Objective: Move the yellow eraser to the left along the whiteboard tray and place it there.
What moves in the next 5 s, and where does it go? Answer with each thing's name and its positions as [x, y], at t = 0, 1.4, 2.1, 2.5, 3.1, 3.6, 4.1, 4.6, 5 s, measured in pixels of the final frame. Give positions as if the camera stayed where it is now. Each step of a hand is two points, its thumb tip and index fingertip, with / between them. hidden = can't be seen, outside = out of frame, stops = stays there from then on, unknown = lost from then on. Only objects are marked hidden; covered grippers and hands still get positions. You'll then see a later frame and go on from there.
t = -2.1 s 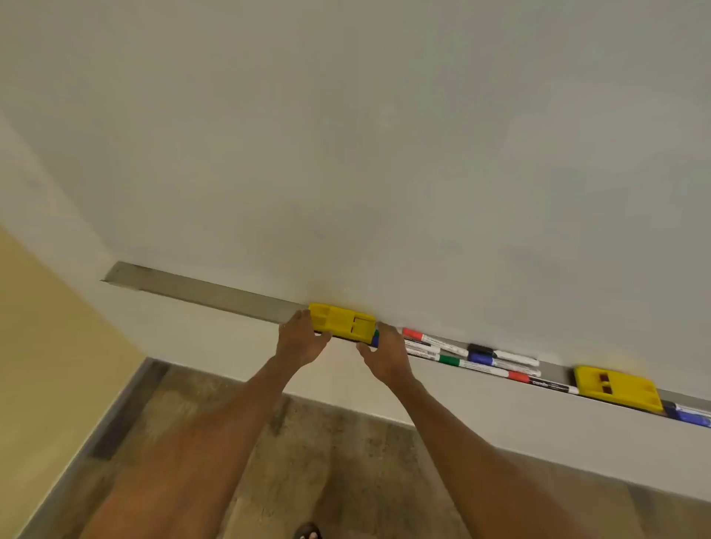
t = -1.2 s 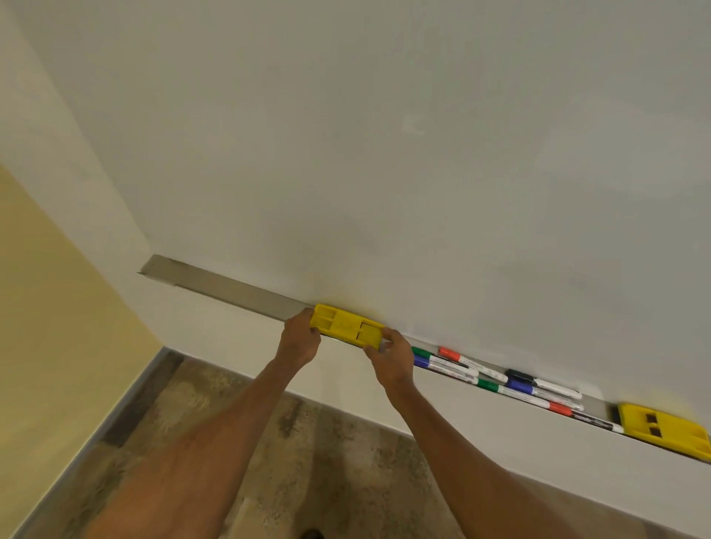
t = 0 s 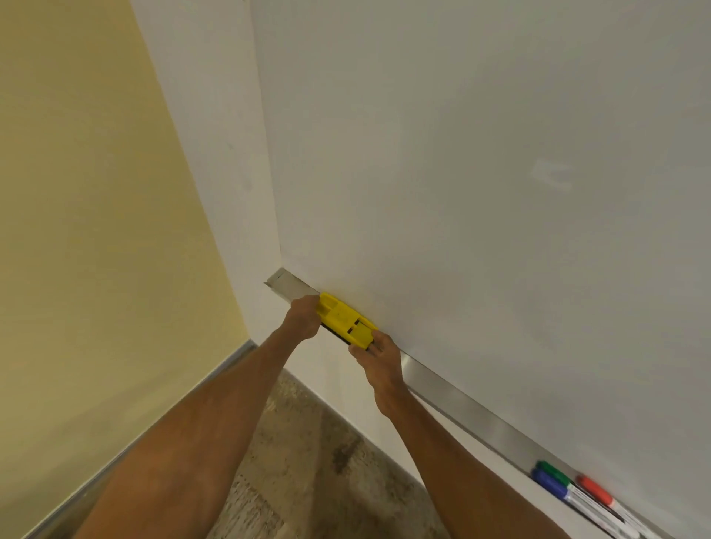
yellow eraser: [347, 321] [326, 308] stops
left hand: [312, 311]/[316, 297] [352, 338]/[344, 302] [487, 457]/[467, 399] outside/[554, 461] outside outside outside outside outside
right hand: [349, 349]/[363, 333] [366, 359]/[384, 338] [501, 476]/[512, 437] outside/[634, 518] outside outside outside outside outside

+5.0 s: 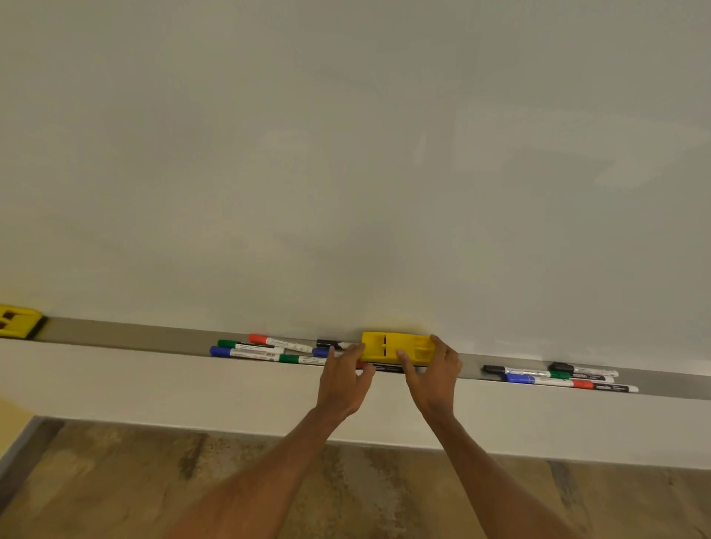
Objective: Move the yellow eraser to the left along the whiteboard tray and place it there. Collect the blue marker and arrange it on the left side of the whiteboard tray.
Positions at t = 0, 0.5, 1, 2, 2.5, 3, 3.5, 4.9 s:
yellow eraser: [398, 348] [269, 339] [188, 333] [90, 328] [77, 328] [76, 327] stops
left hand: [369, 363]/[363, 347] [229, 352]/[225, 339] [135, 344]/[136, 332] [45, 337]/[37, 324] [44, 339]/[37, 321] [38, 336]/[31, 314] [105, 343]/[102, 320] [219, 371]/[216, 362]
right hand: [401, 352]/[431, 338] [262, 346]/[297, 326] [166, 343]/[210, 319] [49, 342]/[98, 317] [37, 344]/[82, 318] [56, 341]/[94, 320] [132, 351]/[149, 323] [259, 357]/[253, 343]

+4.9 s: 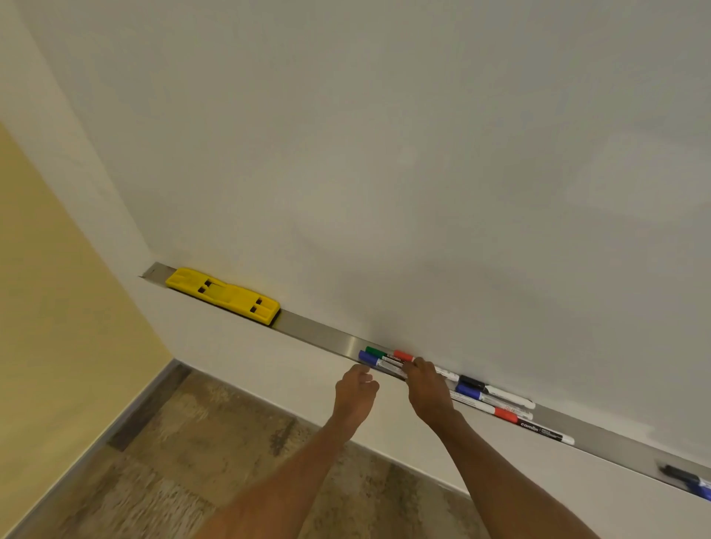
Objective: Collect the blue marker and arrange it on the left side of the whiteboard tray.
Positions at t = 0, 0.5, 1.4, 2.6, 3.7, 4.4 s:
blue marker: [382, 366] [382, 368] [411, 395] [443, 412] [457, 414] [486, 415]
left hand: [374, 383]/[369, 371] [377, 377]/[372, 372] [408, 380]/[414, 377] [437, 397]/[445, 395] [458, 400]/[457, 397] [496, 406]/[487, 398]
right hand: [409, 378]/[402, 361] [407, 374]/[406, 363] [481, 393]/[477, 390] [514, 414]/[507, 398] [499, 396]/[498, 393] [492, 399]/[490, 397]

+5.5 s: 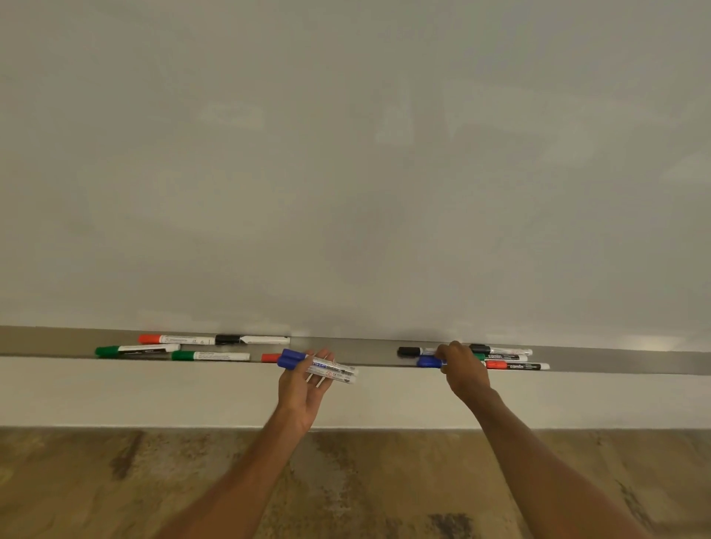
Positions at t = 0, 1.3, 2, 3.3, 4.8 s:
blue marker: [315, 370] [330, 374] [256, 358] [65, 352] [49, 351]
blue marker: [319, 362] [335, 369] [257, 348] [65, 342] [44, 342]
blue marker: [444, 362] [339, 360] [254, 341] [49, 333] [28, 333]
left hand: [314, 361]/[315, 353] [335, 361]/[332, 359] [250, 343]/[247, 340] outside outside
right hand: [449, 367]/[440, 359] [342, 359]/[340, 362] [290, 336]/[282, 342] [70, 341]/[78, 338] [45, 343]/[62, 335]

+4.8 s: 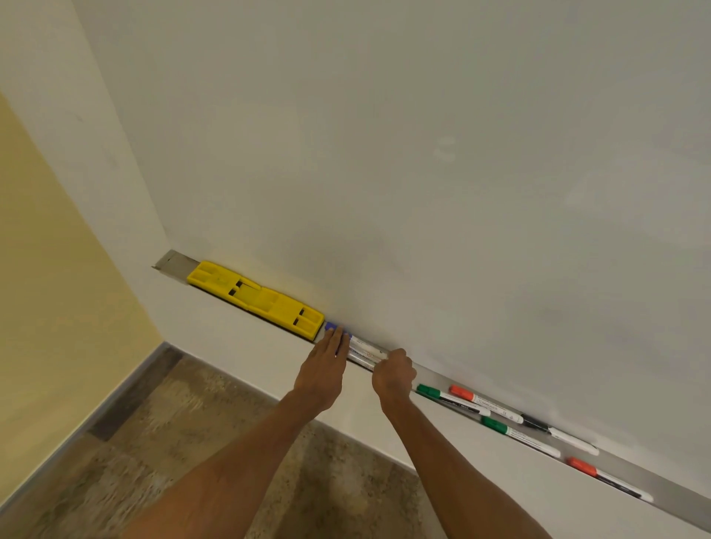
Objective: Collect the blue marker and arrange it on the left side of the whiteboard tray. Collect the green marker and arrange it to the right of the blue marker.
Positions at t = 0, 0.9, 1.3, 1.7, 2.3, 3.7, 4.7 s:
blue marker: [355, 359] [358, 359] [334, 347] stops
blue marker: [359, 352] [361, 353] [340, 342] stops
blue marker: [360, 343] [363, 346] [344, 336] stops
green marker: [452, 400] [452, 400] [452, 400] [438, 396] [417, 380] [461, 432] [539, 456]
green marker: [520, 437] [520, 437] [520, 437] [520, 437] [520, 437] [521, 438] [557, 453]
left hand: [336, 363]/[342, 327] [347, 362]/[349, 328] [391, 370]/[392, 348] [390, 363]/[392, 355] [426, 371]/[438, 370] [478, 419]/[471, 409] [561, 452]/[557, 439]
right hand: [389, 366]/[392, 359] [402, 366]/[394, 359] [447, 386]/[441, 378] [461, 404]/[448, 391] [428, 382]/[424, 373] [567, 458]/[544, 437] [593, 473]/[589, 466]

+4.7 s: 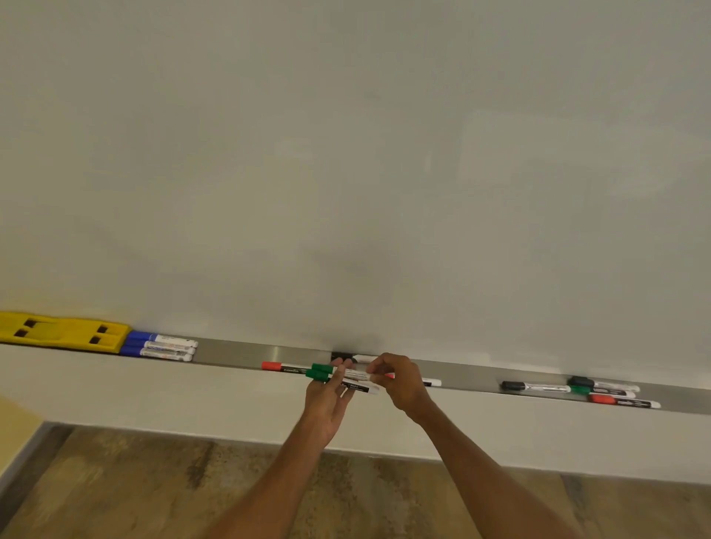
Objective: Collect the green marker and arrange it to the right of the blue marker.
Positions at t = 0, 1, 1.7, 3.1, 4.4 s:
green marker: [337, 381] [536, 386] [549, 371] [521, 367] [256, 352]
green marker: [345, 372] [481, 381] [491, 377] [483, 374] [293, 351]
green marker: [602, 392] [602, 392] [586, 395] [471, 369] [305, 344]
left hand: [343, 370]/[345, 362] [483, 377]/[483, 373] [494, 374]/[498, 368] [489, 370]/[489, 364] [242, 331]/[248, 321]
right hand: [373, 378]/[371, 374] [589, 401]/[581, 397] [591, 392]/[579, 387] [513, 348]/[507, 354] [319, 349]/[317, 344]

